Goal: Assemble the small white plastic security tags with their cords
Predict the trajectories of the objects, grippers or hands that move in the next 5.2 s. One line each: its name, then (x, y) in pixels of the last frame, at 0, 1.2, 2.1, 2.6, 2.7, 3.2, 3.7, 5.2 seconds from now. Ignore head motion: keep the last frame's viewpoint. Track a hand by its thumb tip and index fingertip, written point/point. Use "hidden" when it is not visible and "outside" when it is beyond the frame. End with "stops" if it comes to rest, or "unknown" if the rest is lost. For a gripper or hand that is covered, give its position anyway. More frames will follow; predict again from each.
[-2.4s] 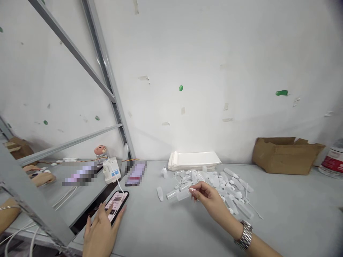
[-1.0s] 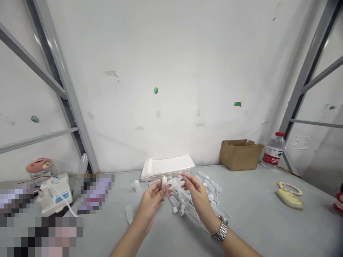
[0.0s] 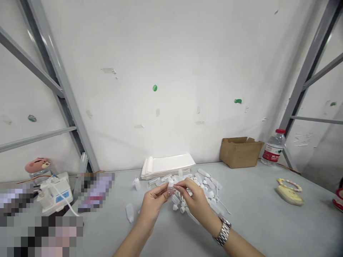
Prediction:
right hand: (177, 186)/(175, 189) (181, 182)/(181, 181) (182, 180)/(183, 179) (182, 181)/(181, 182) (182, 180)/(181, 182) (180, 183)/(178, 183) (182, 182)/(180, 182) (182, 185)/(178, 185)

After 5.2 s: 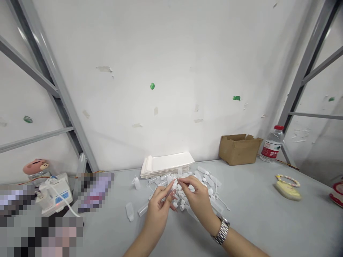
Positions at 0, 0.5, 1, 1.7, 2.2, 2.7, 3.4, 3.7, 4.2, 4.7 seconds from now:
translucent white plastic tag: (174, 186) (174, 186) (173, 185) (176, 187) (107, 177) (116, 180) (130, 185) stops
left hand: (174, 192)/(176, 181) (174, 192)/(175, 181) (172, 190)/(174, 179) (174, 192)/(176, 182) (116, 174)/(111, 172) unknown
right hand: (181, 183)/(177, 183) (181, 181)/(176, 182) (180, 179)/(177, 179) (180, 178)/(178, 181) (186, 171)/(183, 172) (183, 173)/(180, 174) (178, 192)/(177, 192) (175, 198)/(177, 197) (176, 191)/(175, 188) (174, 193)/(173, 188)

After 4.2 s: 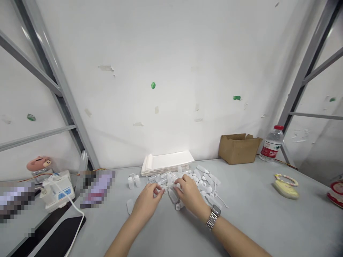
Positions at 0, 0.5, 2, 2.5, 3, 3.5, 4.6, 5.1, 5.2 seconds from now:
translucent white plastic tag: hidden hidden hidden hidden hidden (166, 198) (160, 187) (159, 184) (158, 185)
left hand: (162, 188)/(161, 191) (149, 181)/(148, 181) (172, 201)/(170, 201) (172, 199)/(172, 195) (171, 200)/(169, 202) (165, 201)/(166, 193) (162, 187)/(163, 183) stops
right hand: (176, 189)/(175, 186) (174, 190)/(173, 186) (194, 163)/(193, 167) (236, 139)/(236, 137) (192, 191)/(186, 192) (206, 192)/(202, 191) (185, 185)/(186, 188) (190, 178)/(191, 182) (189, 179)/(189, 183)

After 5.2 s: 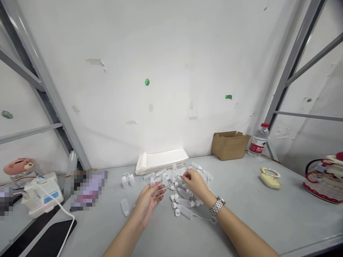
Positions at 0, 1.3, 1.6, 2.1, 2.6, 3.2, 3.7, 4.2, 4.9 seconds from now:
translucent white plastic tag: (153, 183) (155, 188) (155, 187) (160, 191) (152, 184) (153, 187) (156, 188) (158, 187) (163, 187)
white cord with plug: (181, 177) (177, 180) (177, 180) (178, 179) (171, 186) (168, 187) (168, 188) (170, 186) (170, 186)
left hand: (159, 184)/(160, 182) (169, 186)/(164, 188) (169, 186)/(166, 188) (173, 191)/(171, 191) (164, 181)/(163, 177) (164, 183)/(164, 184) (167, 185)/(166, 187) (161, 180)/(163, 185) (168, 184)/(167, 177)
right hand: (183, 176)/(184, 180) (177, 179)/(180, 184) (177, 179)/(179, 183) (178, 177)/(181, 181) (172, 184)/(175, 188) (170, 187)/(168, 187) (168, 189)/(170, 193) (174, 182)/(173, 184) (171, 185)/(172, 187)

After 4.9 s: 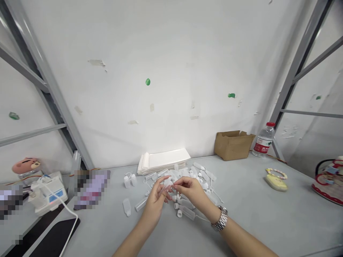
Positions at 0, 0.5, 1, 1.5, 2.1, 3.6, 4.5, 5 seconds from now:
left hand: (170, 185)/(169, 177) (169, 185)/(167, 179) (167, 183)/(167, 183) (161, 181)/(164, 183) (164, 181)/(168, 181) (166, 182)/(170, 182) (164, 181)/(168, 182) (167, 182)/(169, 178)
right hand: (173, 186)/(173, 188) (174, 186)/(171, 188) (174, 187)/(169, 187) (174, 193)/(167, 193) (182, 175)/(176, 177) (176, 181)/(176, 184) (176, 182)/(176, 185) (175, 182)/(173, 180)

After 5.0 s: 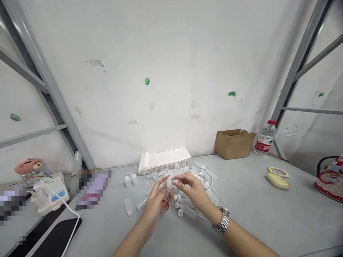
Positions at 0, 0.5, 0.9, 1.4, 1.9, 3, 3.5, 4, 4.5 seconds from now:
left hand: (167, 181)/(169, 177) (169, 183)/(171, 177) (169, 183)/(173, 181) (166, 181)/(170, 185) (167, 182)/(170, 186) (170, 185)/(171, 185) (168, 191)/(170, 185) (164, 182)/(166, 185) (165, 182)/(167, 187)
right hand: (175, 181)/(173, 180) (172, 187)/(171, 187) (172, 187)/(171, 190) (177, 182)/(175, 183) (174, 185)/(173, 185) (174, 186)/(173, 188) (175, 188)/(169, 182) (177, 189)/(170, 183) (175, 193)/(166, 187)

